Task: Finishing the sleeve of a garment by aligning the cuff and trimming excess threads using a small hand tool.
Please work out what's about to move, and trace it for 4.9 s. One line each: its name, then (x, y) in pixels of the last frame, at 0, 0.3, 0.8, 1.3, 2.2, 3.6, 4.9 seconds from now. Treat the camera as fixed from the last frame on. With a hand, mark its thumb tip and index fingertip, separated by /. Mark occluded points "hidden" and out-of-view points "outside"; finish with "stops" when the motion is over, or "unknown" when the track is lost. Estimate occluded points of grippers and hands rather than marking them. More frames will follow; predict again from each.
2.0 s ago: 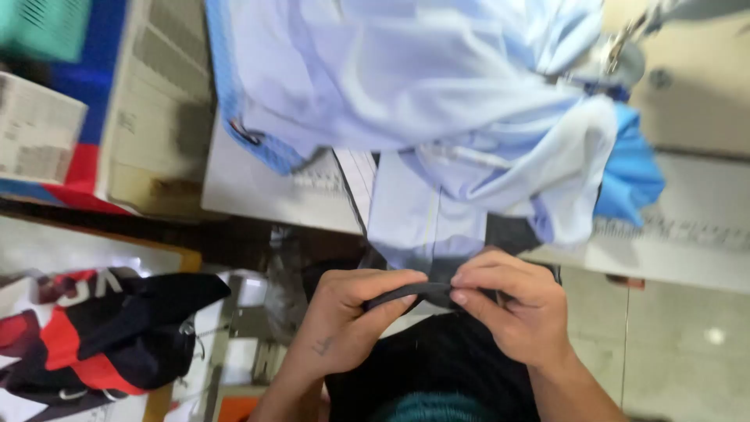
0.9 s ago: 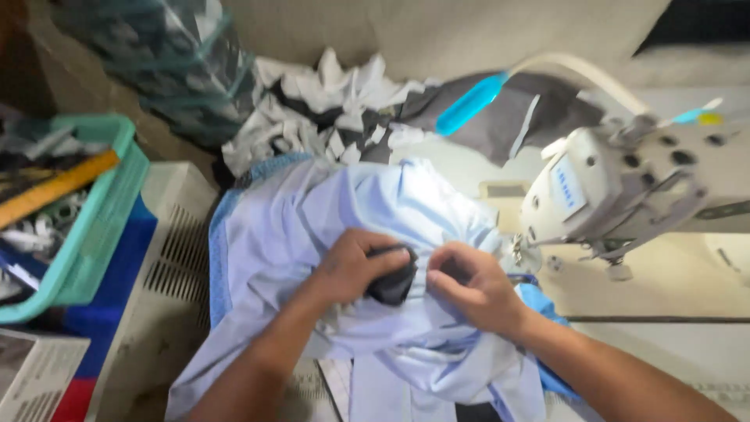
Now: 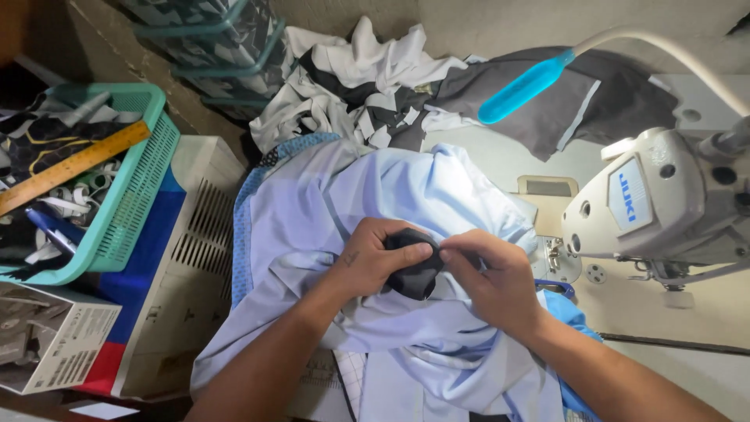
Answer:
dark gray and white fabric sleeve piece: (412, 267) (412, 261) (419, 273) (420, 262) (428, 247) (425, 246) (408, 252)
left hand: (432, 247)/(435, 243) (425, 242)/(426, 247) (420, 246)/(426, 236) (404, 200)/(412, 196) (428, 261)/(419, 239) (429, 261)/(421, 241) (357, 211)/(350, 194)
right hand: (443, 251)/(440, 244) (463, 248)/(460, 257) (452, 260)/(459, 258) (481, 252)/(482, 271) (503, 276)/(497, 278) (474, 285)/(476, 286) (487, 273)/(483, 273)

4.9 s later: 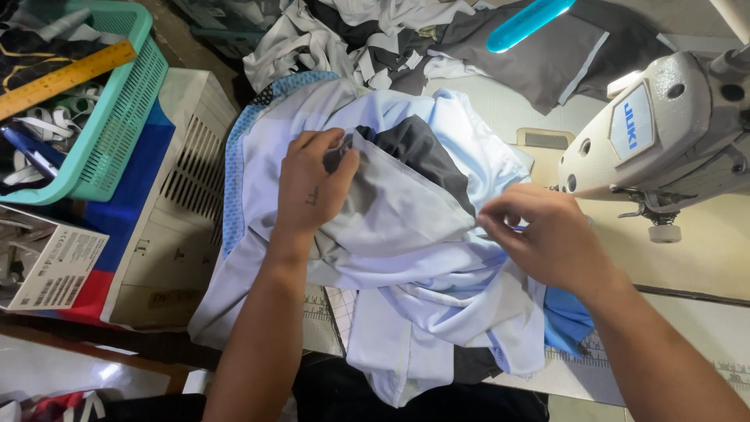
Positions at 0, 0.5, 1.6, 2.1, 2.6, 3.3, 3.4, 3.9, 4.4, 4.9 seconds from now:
dark gray and white fabric sleeve piece: (404, 193) (394, 193) (374, 207) (382, 191) (429, 255) (421, 287) (420, 296) (416, 328) (403, 335) (401, 297)
left hand: (354, 148)/(346, 133) (358, 150)/(360, 152) (323, 149)/(323, 160) (211, 138)/(222, 129) (423, 245)/(425, 235) (412, 251)/(417, 246) (401, 263)/(407, 262) (387, 299)/(402, 290) (337, 311)/(355, 305) (350, 244)/(365, 246)
right hand: (483, 217)/(479, 218) (423, 195)/(427, 187) (427, 239)/(442, 233) (509, 212)/(509, 160) (460, 294)/(468, 235) (439, 274)/(440, 265) (457, 255)/(455, 260) (451, 357)/(453, 349) (450, 375)/(453, 342) outside

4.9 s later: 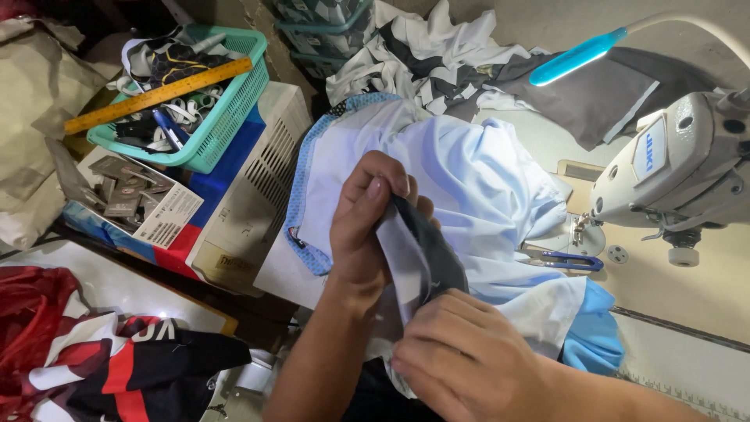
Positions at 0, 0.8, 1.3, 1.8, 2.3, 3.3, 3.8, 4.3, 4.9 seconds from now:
dark gray and white fabric sleeve piece: (420, 264) (423, 279) (436, 268) (409, 258) (343, 228) (590, 289) (710, 319) stops
light blue shirt with blue trim: (434, 182) (434, 182) (434, 182) (434, 182) (434, 182) (434, 182) (447, 195) (448, 203) (424, 200)
left hand: (384, 182)/(395, 195) (386, 173)/(402, 191) (414, 163)/(432, 178) (364, 144)/(384, 163) (272, 106)/(292, 115) unknown
right hand: (389, 359)/(398, 354) (445, 277)/(440, 268) (441, 283)/(439, 281) (471, 244)/(490, 261) (431, 305)/(439, 287) unknown

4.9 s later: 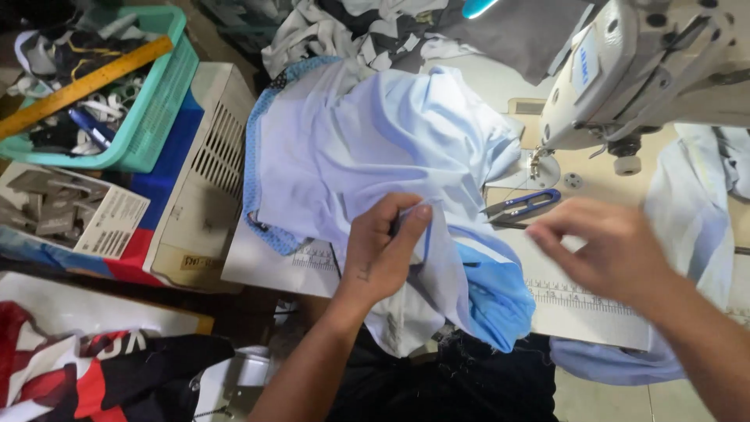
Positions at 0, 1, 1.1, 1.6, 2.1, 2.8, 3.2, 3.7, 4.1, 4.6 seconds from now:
light blue shirt with blue trim: (381, 158) (384, 143) (382, 141) (373, 148) (377, 148) (376, 150) stops
left hand: (423, 209)/(424, 210) (466, 268)/(466, 264) (470, 273)/(470, 265) (450, 271)/(451, 268) (461, 287)/(466, 285) (449, 286)/(454, 285) (460, 299)/(464, 289) (461, 300)/(465, 292) (463, 301)/(466, 297) (449, 289)/(454, 287)
right hand: (536, 228)/(535, 230) (511, 233)/(505, 248) (511, 240)/(510, 255) (531, 275)/(526, 278) (477, 297)/(479, 282) (495, 302)/(498, 298) (477, 296)/(478, 290) (480, 298)/(483, 294) (480, 299)/(484, 298) (485, 302)/(490, 302)

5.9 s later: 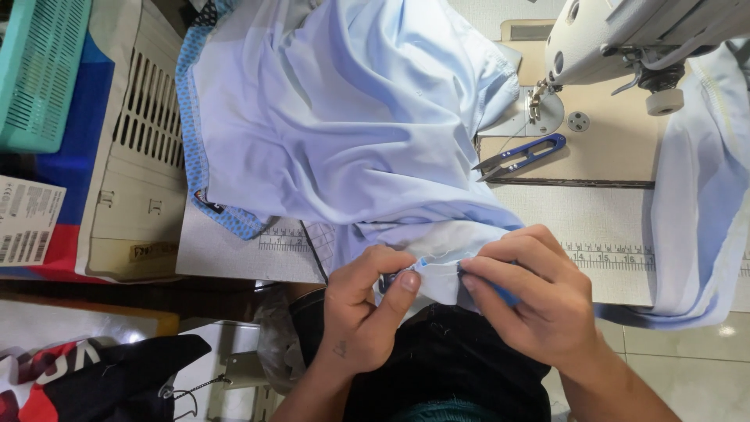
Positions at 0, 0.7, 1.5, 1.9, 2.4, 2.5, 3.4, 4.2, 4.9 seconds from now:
left hand: (410, 275)/(419, 270) (402, 272)/(407, 269) (427, 285)/(435, 281) (436, 290)/(442, 290) (421, 285)/(429, 280) (422, 286)/(429, 280) (404, 296)/(421, 311) stops
right hand: (466, 272)/(464, 261) (472, 274)/(477, 278) (455, 276)/(455, 270) (457, 280)/(458, 282) (471, 279)/(477, 286) (468, 280)/(474, 281) (465, 300)/(464, 289) (456, 309)/(456, 306) (457, 311)/(460, 308)

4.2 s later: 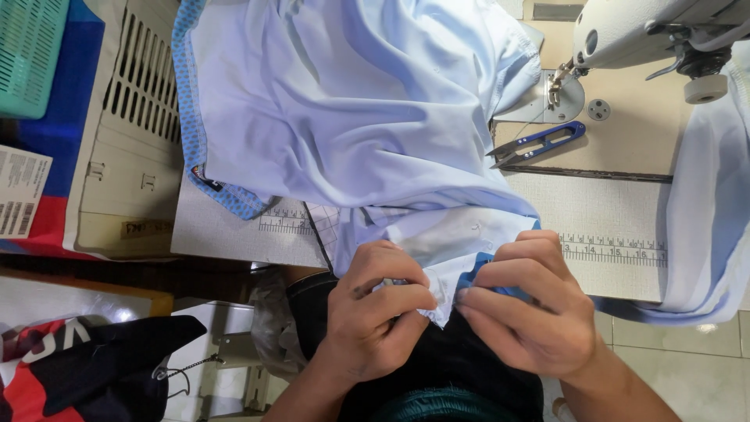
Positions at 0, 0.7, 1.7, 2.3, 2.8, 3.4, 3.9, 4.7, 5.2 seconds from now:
light blue shirt with blue trim: (352, 100) (349, 102) (349, 106) (349, 106) (347, 111) stops
left hand: (416, 287)/(435, 299) (411, 289)/(432, 303) (402, 312)/(415, 290) (422, 308)/(417, 278) (389, 283)/(400, 281) (421, 312)/(431, 284) (411, 291)/(412, 264) (432, 321)/(419, 274) (441, 320)/(436, 276)
right hand: (465, 300)/(466, 297) (466, 302)/(469, 299) (464, 295)/(465, 285) (457, 288)/(451, 282) (496, 283)/(486, 284) (474, 300)/(483, 288) (480, 313)/(485, 298) (466, 314)/(474, 314) (461, 315)/(465, 309)

